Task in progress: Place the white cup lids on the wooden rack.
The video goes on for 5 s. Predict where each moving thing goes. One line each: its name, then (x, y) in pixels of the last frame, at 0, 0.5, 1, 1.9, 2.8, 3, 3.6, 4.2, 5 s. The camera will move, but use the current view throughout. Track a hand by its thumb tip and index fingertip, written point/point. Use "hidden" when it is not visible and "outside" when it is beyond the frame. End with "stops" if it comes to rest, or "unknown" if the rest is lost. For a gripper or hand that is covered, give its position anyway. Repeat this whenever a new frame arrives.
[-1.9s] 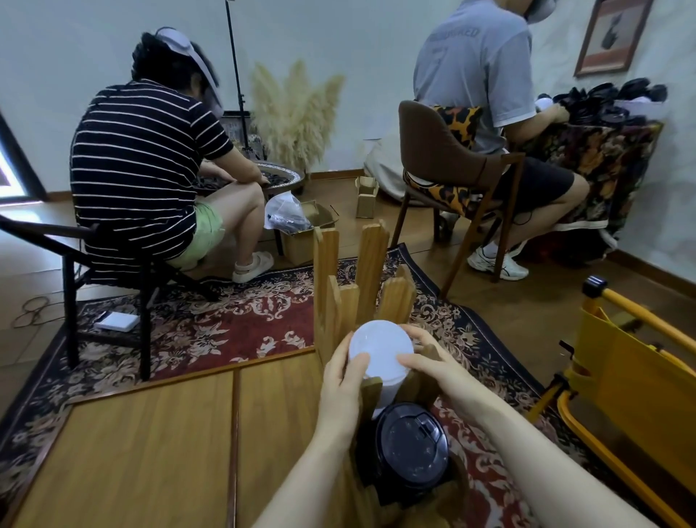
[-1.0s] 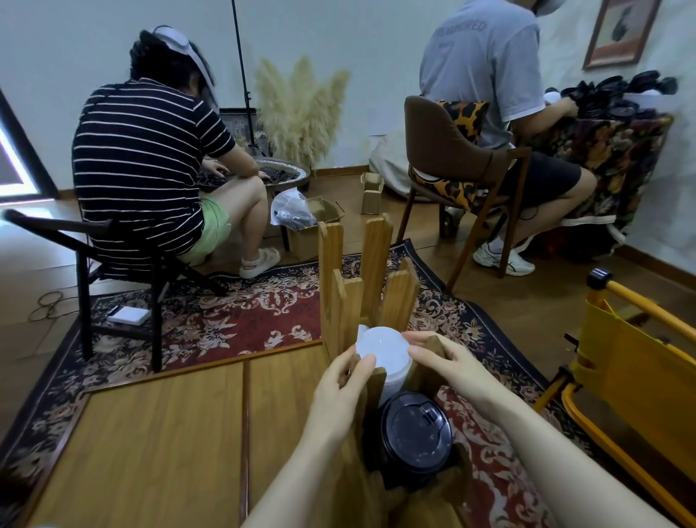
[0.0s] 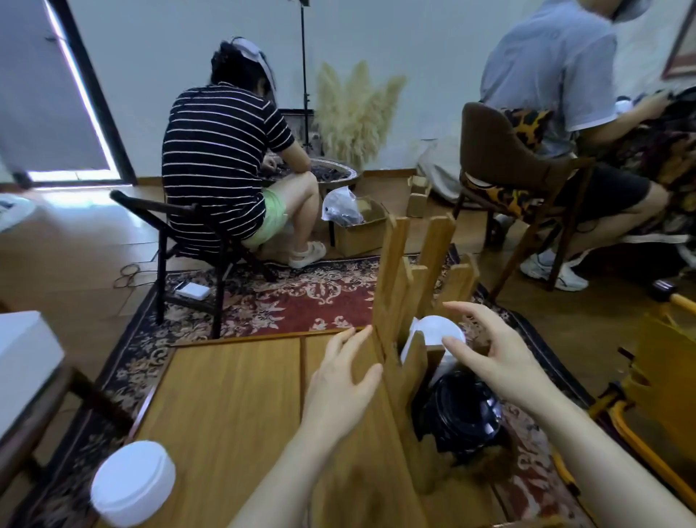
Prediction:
short stack of white cup lids: (133, 482) (133, 482) (133, 482) (155, 455) (131, 482) (133, 482) (177, 413) (429, 289) (445, 324)
left hand: (379, 360)/(375, 322) (175, 448)/(171, 397) (98, 481)/(89, 465) (142, 467)/(122, 436) (108, 493)/(108, 463) (120, 491)/(111, 463) (167, 428)/(151, 392) (418, 299)/(397, 254) (431, 329)/(422, 302)
right hand: (444, 337)/(441, 306) (259, 424)/(260, 377) (135, 485)/(167, 446) (157, 462)/(178, 431) (134, 496)/(157, 454) (145, 484)/(160, 455) (206, 415)/(220, 385) (468, 284)/(466, 251) (463, 331)/(457, 310)

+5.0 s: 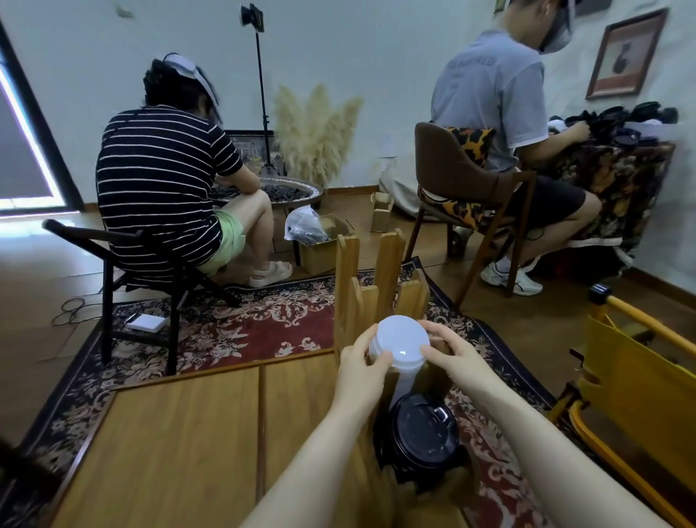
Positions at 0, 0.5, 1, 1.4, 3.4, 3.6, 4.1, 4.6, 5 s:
stack of small white cup lids: outside outside outside outside outside outside (259, 280) (366, 206) (374, 233)
left hand: (388, 348)/(378, 321) (384, 348)/(368, 318) (91, 500)/(79, 434) outside outside outside (220, 264)/(243, 221) (351, 201)/(349, 179) (359, 242)/(357, 221)
right hand: (420, 348)/(413, 326) (421, 346)/(421, 314) (247, 409)/(236, 361) outside outside outside (292, 275)/(299, 235) (384, 202)/(391, 198) (386, 224)/(383, 222)

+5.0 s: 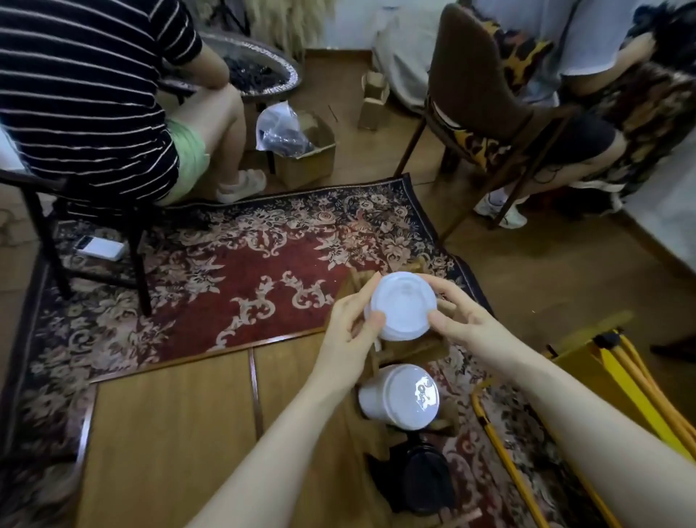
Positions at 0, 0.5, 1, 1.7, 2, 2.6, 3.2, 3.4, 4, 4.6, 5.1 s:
stack of small white cup lids: (401, 306) (391, 311) (388, 321) (375, 327) (374, 335) (367, 333) stops
left hand: (380, 309)/(378, 274) (381, 326)/(365, 304) (376, 324)/(366, 311) (366, 327)/(359, 322) (358, 330)/(347, 326) (345, 331)/(341, 318) (153, 468)/(135, 422) outside unknown
right hand: (421, 311)/(410, 278) (413, 306)/(395, 286) (409, 323)/(398, 310) (391, 332)/(383, 319) (394, 333)/(388, 322) (411, 311)/(400, 303) (273, 404)/(251, 331) outside unknown

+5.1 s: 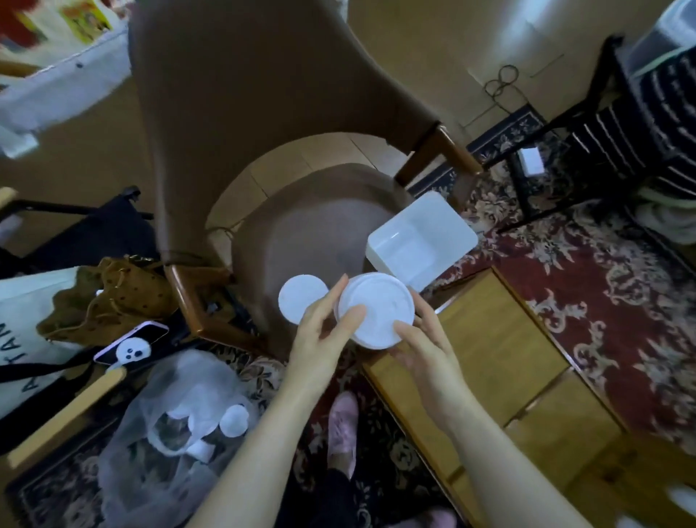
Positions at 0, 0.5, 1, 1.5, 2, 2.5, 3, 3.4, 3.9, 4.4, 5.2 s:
stack of wide white cup lids: (376, 310) (667, 480) outside outside outside outside stops
stack of wide white cup lids: (302, 298) (302, 298) (302, 298) (302, 298) (302, 298) (302, 298) (302, 298) (302, 298) (302, 298) (307, 304) (576, 443)
left hand: (365, 305)/(351, 274) (657, 479)/(642, 432) outside outside outside outside (629, 481)/(623, 437) (359, 352)/(344, 314) (300, 291)/(279, 274) (299, 294)/(290, 280) (598, 487)/(562, 413)
right hand: (394, 327)/(395, 293) outside outside outside outside outside outside (513, 420)/(517, 378) (321, 311)/(340, 286) (314, 308)/(325, 292) (611, 482)/(598, 438)

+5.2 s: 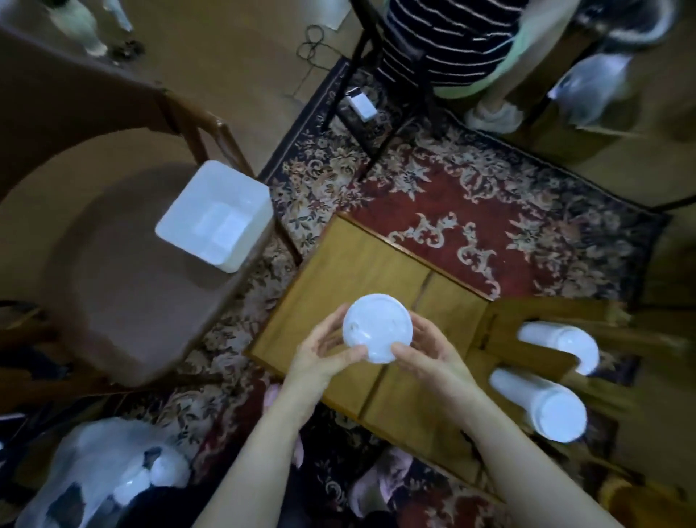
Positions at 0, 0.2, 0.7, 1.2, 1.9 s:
stack of wide white cup lids: (377, 328) (489, 353) (656, 363) (603, 357) (597, 355)
left hand: (370, 355)/(352, 308) (489, 379)/(465, 326) (641, 380)/(622, 326) (602, 360)/(584, 339) (593, 358)/(566, 321)
right hand: (388, 346)/(395, 315) (499, 378)/(505, 338) (685, 395)/(691, 353) (618, 376)/(617, 352) (616, 383)/(624, 359)

